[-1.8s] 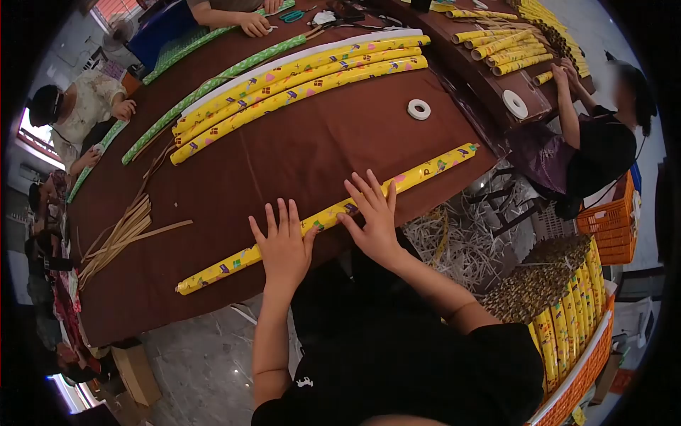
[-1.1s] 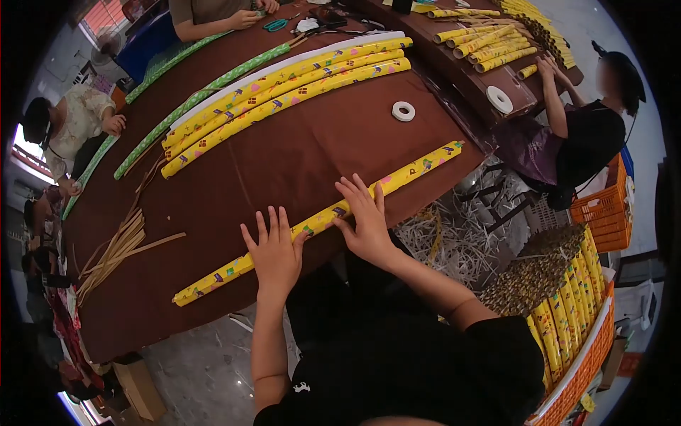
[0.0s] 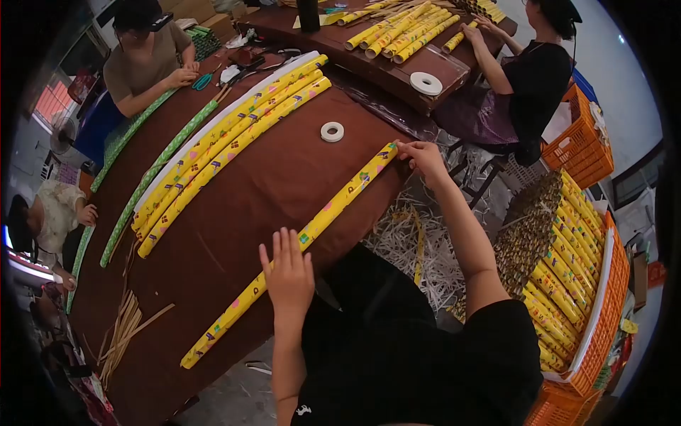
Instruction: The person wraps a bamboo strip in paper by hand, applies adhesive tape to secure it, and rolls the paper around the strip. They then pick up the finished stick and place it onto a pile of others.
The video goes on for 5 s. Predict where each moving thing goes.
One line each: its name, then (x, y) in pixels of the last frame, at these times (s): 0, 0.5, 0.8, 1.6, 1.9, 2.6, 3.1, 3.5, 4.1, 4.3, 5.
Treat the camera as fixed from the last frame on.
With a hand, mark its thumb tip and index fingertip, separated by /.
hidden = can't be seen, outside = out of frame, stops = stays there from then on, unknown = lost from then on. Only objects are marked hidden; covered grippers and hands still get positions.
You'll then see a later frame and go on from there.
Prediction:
yellow patterned paper tube: (302, 241) (314, 227) (313, 225) (311, 226) (310, 228) (303, 238) stops
left hand: (305, 255)/(292, 232) (334, 223)/(331, 200) (335, 218)/(330, 195) (339, 216)/(338, 192) (334, 218)/(338, 193) (333, 212)/(327, 192) (335, 213)/(328, 193) (333, 209)/(324, 192) (337, 222)/(326, 193) (337, 223)/(326, 191) (328, 211)/(328, 191)
right hand: (400, 141)/(400, 152) (390, 139)/(397, 153) (389, 142)/(394, 151) (395, 147)/(397, 154) (396, 152)/(405, 160) (402, 156)/(415, 162) (359, 227)/(341, 198) unknown

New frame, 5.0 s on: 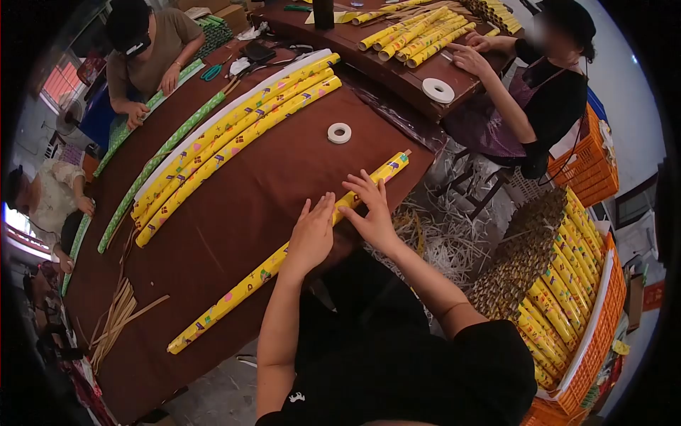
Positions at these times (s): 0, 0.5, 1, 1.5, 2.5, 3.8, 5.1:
yellow patterned paper tube: (300, 239) (298, 239) (298, 239) (299, 239) (300, 239) (302, 237) (289, 252)
right hand: (340, 211)/(343, 186) (342, 213)/(343, 184) (346, 209)/(345, 182) (350, 207)/(346, 181) (365, 193)/(368, 171) (367, 198)/(367, 169) (382, 177)/(373, 163)

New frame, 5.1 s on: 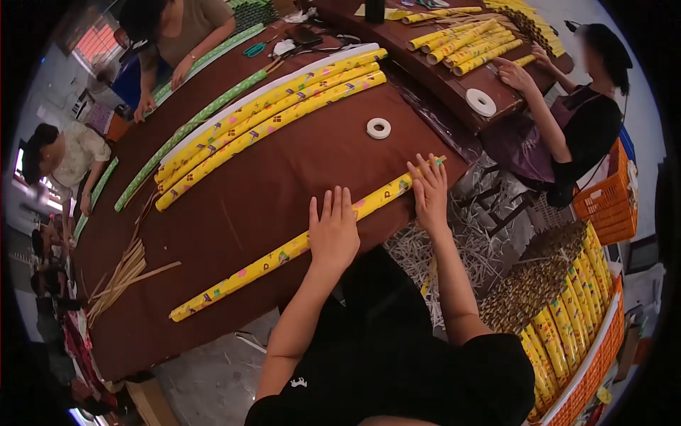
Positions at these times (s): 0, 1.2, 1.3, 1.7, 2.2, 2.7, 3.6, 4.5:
yellow patterned paper tube: (312, 239) (274, 264) (276, 264) (270, 270) (259, 275) (279, 280) (282, 274) (295, 265)
left hand: (351, 214)/(344, 191) (279, 271)/(258, 257) (284, 270)/(262, 256) (230, 294)/(212, 287) (199, 325)/(175, 326) (215, 329)/(193, 326) (214, 324)/(188, 325) (212, 322)/(188, 329)
right hand: (415, 179)/(409, 163) (406, 169)/(407, 150) (359, 205)/(354, 181) (292, 275)/(277, 257) (226, 315)/(208, 302) (220, 321)/(212, 319) (237, 330)/(220, 320) (267, 320)/(236, 305)

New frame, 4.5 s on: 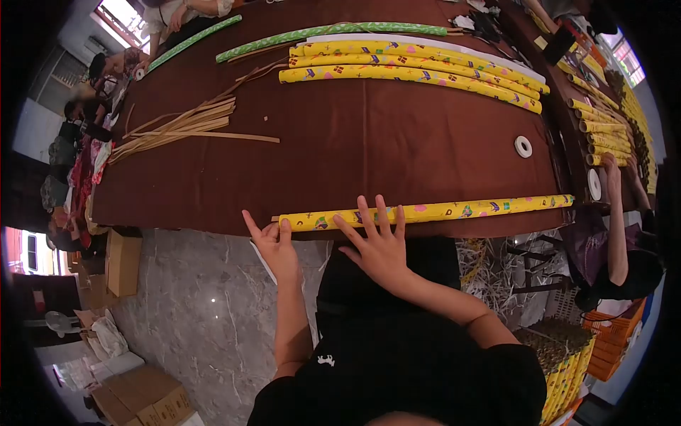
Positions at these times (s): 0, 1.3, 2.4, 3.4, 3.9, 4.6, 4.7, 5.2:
yellow patterned paper tube: (415, 213) (427, 213) (438, 211) (456, 210) (453, 210) (375, 213) (378, 215) (367, 228)
left hand: (284, 220)/(244, 214) (284, 219)/(248, 210) (284, 219)/(250, 208) (280, 217)/(248, 208) (281, 217)/(247, 202) (239, 178)/(203, 162) (258, 167)/(213, 165) (280, 156)/(248, 143)
right hand: (345, 249)/(333, 217) (403, 218)/(410, 187) (396, 236)/(408, 201) (486, 227)/(498, 203) (512, 219)/(522, 196) (475, 275)/(489, 259) (465, 277)/(481, 263) (443, 290)/(456, 269)

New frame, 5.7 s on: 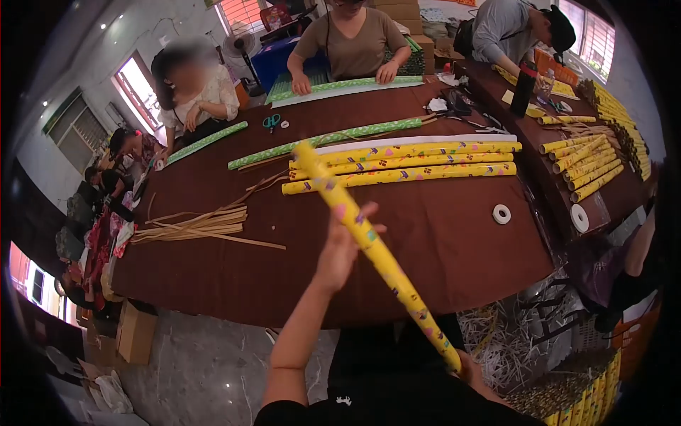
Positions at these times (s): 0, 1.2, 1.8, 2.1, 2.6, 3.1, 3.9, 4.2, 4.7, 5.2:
yellow patterned paper tube: (377, 251) (456, 202) (453, 209) (458, 222) (437, 226) (413, 189) (521, 185) (428, 194) (357, 227) (336, 229)
left hand: (339, 223)/(347, 195) (405, 244)/(410, 232) (403, 242)/(409, 230) (404, 244)/(409, 235) (410, 236)/(402, 224) (450, 256)/(441, 235) (492, 282)/(508, 278) (447, 266)/(458, 247) (407, 286)/(417, 272) (389, 288)/(399, 275)
right hand: (445, 373)/(453, 351) (461, 264)/(457, 250) (460, 282)/(457, 269) (466, 315)/(465, 294) (460, 351)/(461, 330) (452, 356)/(454, 334) (449, 351)/(453, 342) (451, 356)/(440, 351) (445, 368)/(435, 369) (432, 368)/(423, 368)

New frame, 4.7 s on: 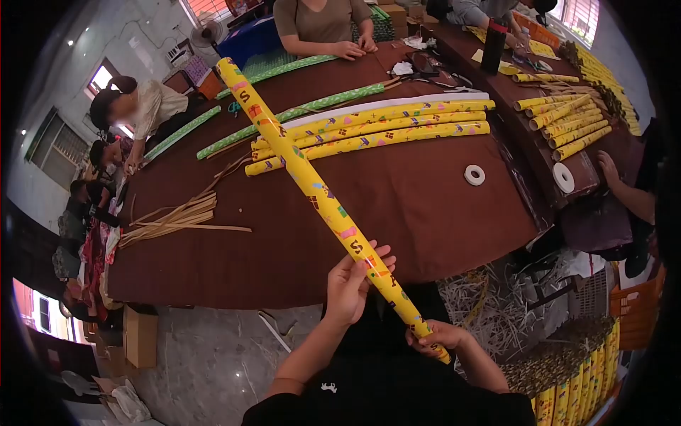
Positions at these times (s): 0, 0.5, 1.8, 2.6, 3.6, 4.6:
yellow patterned paper tube: (325, 200) (303, 205) (400, 161) (407, 177) (347, 215) (347, 215)
left hand: (360, 258)/(374, 242) (342, 261)/(354, 247) (428, 286)/(430, 253) (437, 323)/(443, 319) (441, 319)/(444, 320) (443, 316)/(444, 316)
right hand: (419, 343)/(409, 344) (405, 343)/(397, 343) (441, 329)/(443, 322) (472, 275)/(485, 259) (341, 95)/(344, 93) (262, 128)/(263, 125)

